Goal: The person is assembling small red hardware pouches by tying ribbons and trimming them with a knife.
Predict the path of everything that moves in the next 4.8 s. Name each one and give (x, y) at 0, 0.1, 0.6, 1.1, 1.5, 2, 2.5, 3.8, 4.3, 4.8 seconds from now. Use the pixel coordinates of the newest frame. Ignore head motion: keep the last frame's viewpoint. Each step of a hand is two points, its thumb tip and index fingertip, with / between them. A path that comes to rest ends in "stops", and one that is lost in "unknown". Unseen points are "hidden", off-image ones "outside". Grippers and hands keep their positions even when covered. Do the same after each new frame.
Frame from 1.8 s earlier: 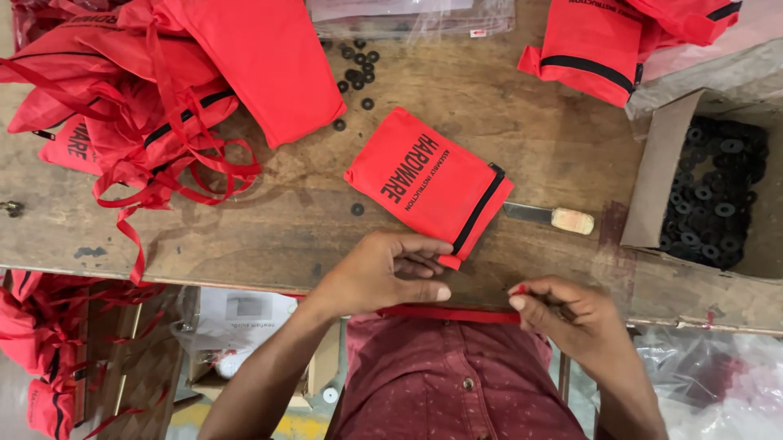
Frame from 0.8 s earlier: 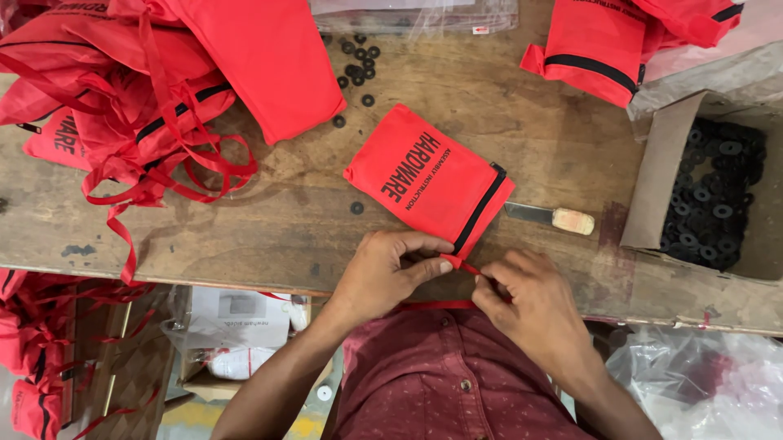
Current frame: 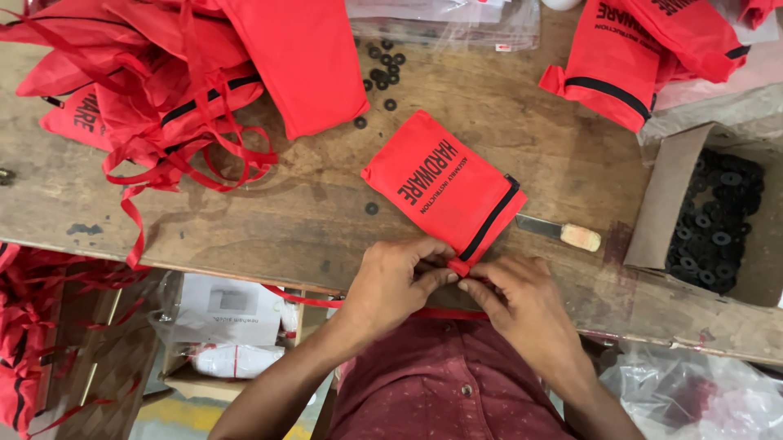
red zippered hardware pouch: (445, 189) (444, 190) (445, 191) (441, 192) (435, 193) (431, 193) (421, 206) (553, 170) (480, 229) (550, 212)
long red ribbon: (447, 313) (448, 315) (452, 320) (452, 272) (461, 317) (425, 275) (407, 288) (516, 221) (545, 231) (534, 284)
left hand: (450, 273)/(451, 253) (449, 273)/(448, 253) (436, 271)/(434, 262) (478, 307)/(449, 271) (450, 281)/(455, 263) (425, 275)/(433, 267) (400, 297)/(404, 289) (472, 268)/(498, 257) (476, 269)/(508, 261) (506, 305)/(541, 289)
right hand: (467, 288)/(469, 273) (465, 289)/(468, 274) (465, 290)/(471, 254) (465, 268)/(456, 259) (459, 267)/(441, 267) (447, 273)/(429, 259) (455, 265)/(451, 248) (580, 236)/(578, 222) (613, 251)/(593, 223) (573, 301)/(551, 294)

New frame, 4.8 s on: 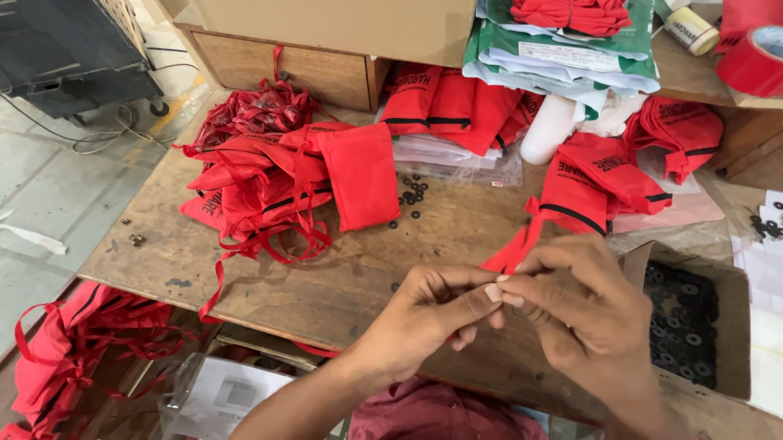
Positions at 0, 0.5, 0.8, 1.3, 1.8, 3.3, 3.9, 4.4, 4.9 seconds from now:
red zippered hardware pouch: (511, 254) (503, 339) (489, 318) (461, 340) (483, 357) (484, 310) (484, 342) (469, 334) (475, 336)
long red ribbon: (502, 280) (360, 314) (363, 325) (487, 299) (500, 291) (496, 319) (497, 303) (493, 306) (496, 312)
left hand: (488, 288)/(508, 291) (483, 293)/(484, 278) (473, 297)/(483, 277) (483, 295)/(483, 286) (482, 292)/(494, 297) (477, 305)/(484, 315) (497, 316)/(497, 310) (491, 317)/(491, 306) (492, 318)/(486, 309)
right hand: (524, 295)/(507, 274) (500, 277)/(492, 263) (502, 277)/(491, 265) (491, 321)/(484, 295) (504, 309)/(514, 287) (516, 317)/(521, 309) (508, 301)/(506, 284) (499, 314)/(505, 287) (498, 327)/(498, 292)

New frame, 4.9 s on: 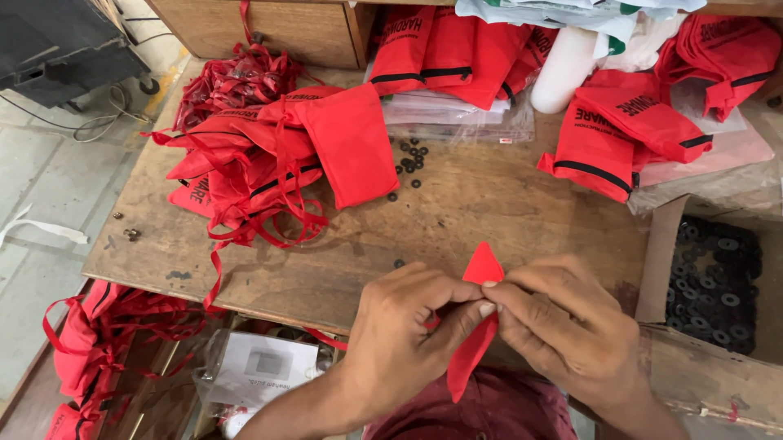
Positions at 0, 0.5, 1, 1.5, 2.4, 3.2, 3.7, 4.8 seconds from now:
red zippered hardware pouch: (475, 320) (476, 316) (481, 313) (474, 308) (460, 136) (464, 185) stops
small knife with wooden handle: hidden hidden hidden (559, 283) (559, 283) (547, 293) (500, 367) (507, 368)
long red ribbon: (492, 301) (499, 298) (509, 293) (502, 297) (467, 257) (473, 309) (486, 328) (475, 328)
left hand: (487, 308)/(479, 299) (486, 303)/(484, 290) (493, 298)/(503, 290) (486, 275)/(486, 270) (443, 326)/(440, 318) (458, 372)/(464, 364) (467, 381)/(447, 335) (482, 380)/(485, 314)
right hand: (496, 314)/(493, 278) (509, 302)/(516, 284) (515, 294)/(527, 279) (523, 327)/(523, 325) (504, 174)/(498, 145) (565, 318)/(572, 305) (509, 394)/(507, 368) (520, 381)/(507, 362)

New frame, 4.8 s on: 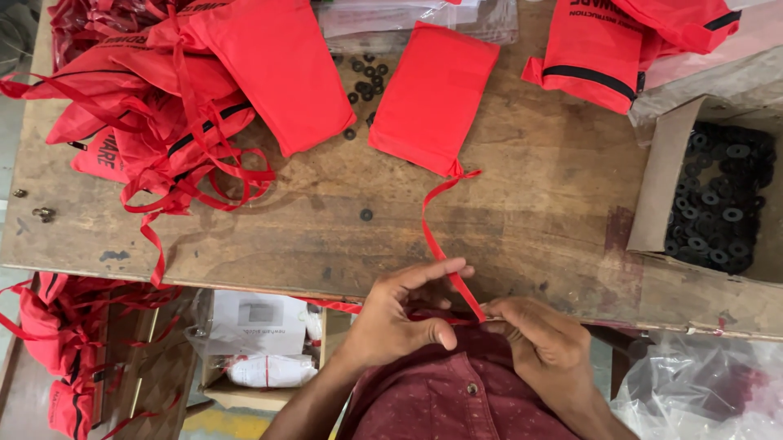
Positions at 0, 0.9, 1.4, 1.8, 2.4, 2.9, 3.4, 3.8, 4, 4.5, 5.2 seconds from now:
red zippered hardware pouch: (433, 98) (433, 98) (433, 98) (433, 98) (424, 104) (281, 94) (126, 83) (128, 69) stops
red zippered hardware pouch: outside outside outside outside outside outside outside outside outside (417, 4) (452, 185)
small knife with wooden handle: (489, 318) (505, 291) (516, 282) (574, 227) (582, 208) stops
long red ribbon: (453, 275) (452, 285) (450, 280) (452, 285) (334, 328) (462, 343) (335, 325) (328, 332) (330, 334) (343, 330) (487, 286)
left hand: (460, 341)/(462, 261) (464, 305)/(448, 297) (454, 287)/(443, 286) (446, 289)/(440, 275) (443, 328)/(449, 275) (444, 339)/(447, 293) (438, 334)/(444, 313) (439, 337)/(448, 309) (444, 338)/(452, 310) (455, 321)/(461, 302) (473, 294)/(478, 284)
right hand: (505, 319)/(490, 304) (517, 302)/(519, 279) (527, 288)/(525, 270) (580, 246)/(583, 227) (443, 182)/(441, 151) unknown

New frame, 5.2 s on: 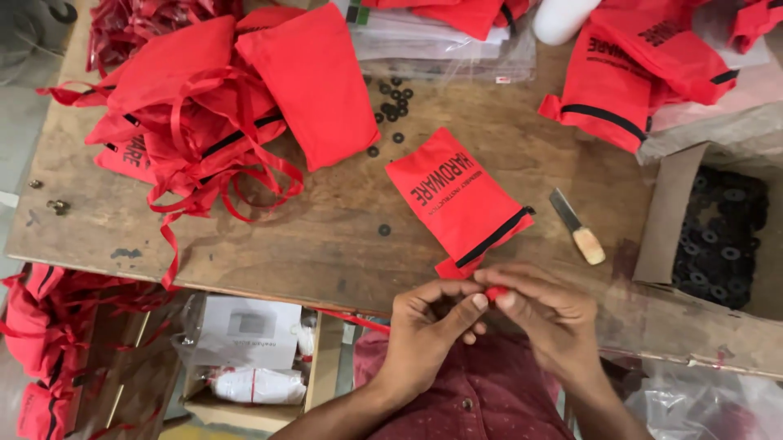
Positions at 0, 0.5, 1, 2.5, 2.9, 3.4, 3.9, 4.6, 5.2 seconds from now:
long red ribbon: (492, 295) (371, 309) (366, 308) (468, 297) (466, 316) (469, 319) (468, 335) (465, 330) (471, 329)
left hand: (478, 301)/(483, 292) (493, 327)/(514, 297) (487, 339)/(478, 336) (473, 280)/(481, 263) (479, 282)/(481, 267) (482, 268)/(477, 265) (483, 260)/(479, 254) (480, 267)/(475, 254) (466, 275)/(465, 251)
right hand: (504, 300)/(495, 274) (511, 313)/(494, 305) (489, 348)/(488, 321) (518, 251)/(509, 251) (523, 278)/(513, 273) (522, 284)/(512, 279) (505, 296)/(497, 293) (492, 288)/(493, 283) (481, 284)/(507, 247)

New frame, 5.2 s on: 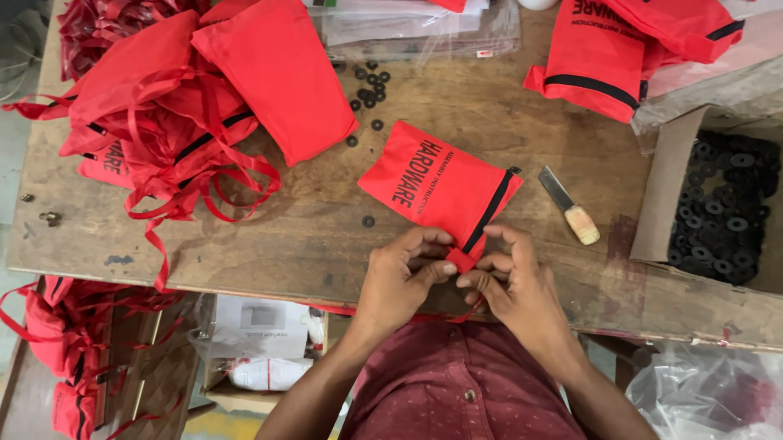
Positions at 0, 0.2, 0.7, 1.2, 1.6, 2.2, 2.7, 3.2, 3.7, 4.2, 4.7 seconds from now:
red zippered hardware pouch: (440, 189) (443, 190) (441, 190) (441, 188) (435, 190) (427, 186) (424, 197) (442, 232) (501, 399) (472, 261) (494, 323)
long red ribbon: (459, 318) (459, 318) (468, 314) (473, 308) (451, 321) (441, 257) (449, 270) (457, 263) (488, 314) (479, 318) (326, 333)
left hand: (449, 263)/(448, 239) (448, 259)/(449, 242) (439, 249)/(438, 239) (438, 241)/(428, 237) (448, 272)/(426, 271) (452, 286)/(445, 263) (440, 282)/(451, 282) (450, 297)/(466, 269) (490, 335)/(483, 316) (466, 330)/(474, 315) (457, 319)/(478, 303)
right hand: (467, 271)/(493, 232) (467, 273)/(497, 217) (463, 278)/(494, 220) (461, 278)/(493, 217) (462, 282)/(452, 249) (453, 264)/(447, 250) (474, 236)/(472, 234) (516, 299)/(489, 287) (518, 285)/(480, 274) (504, 277)/(491, 275) (498, 259)/(484, 267)

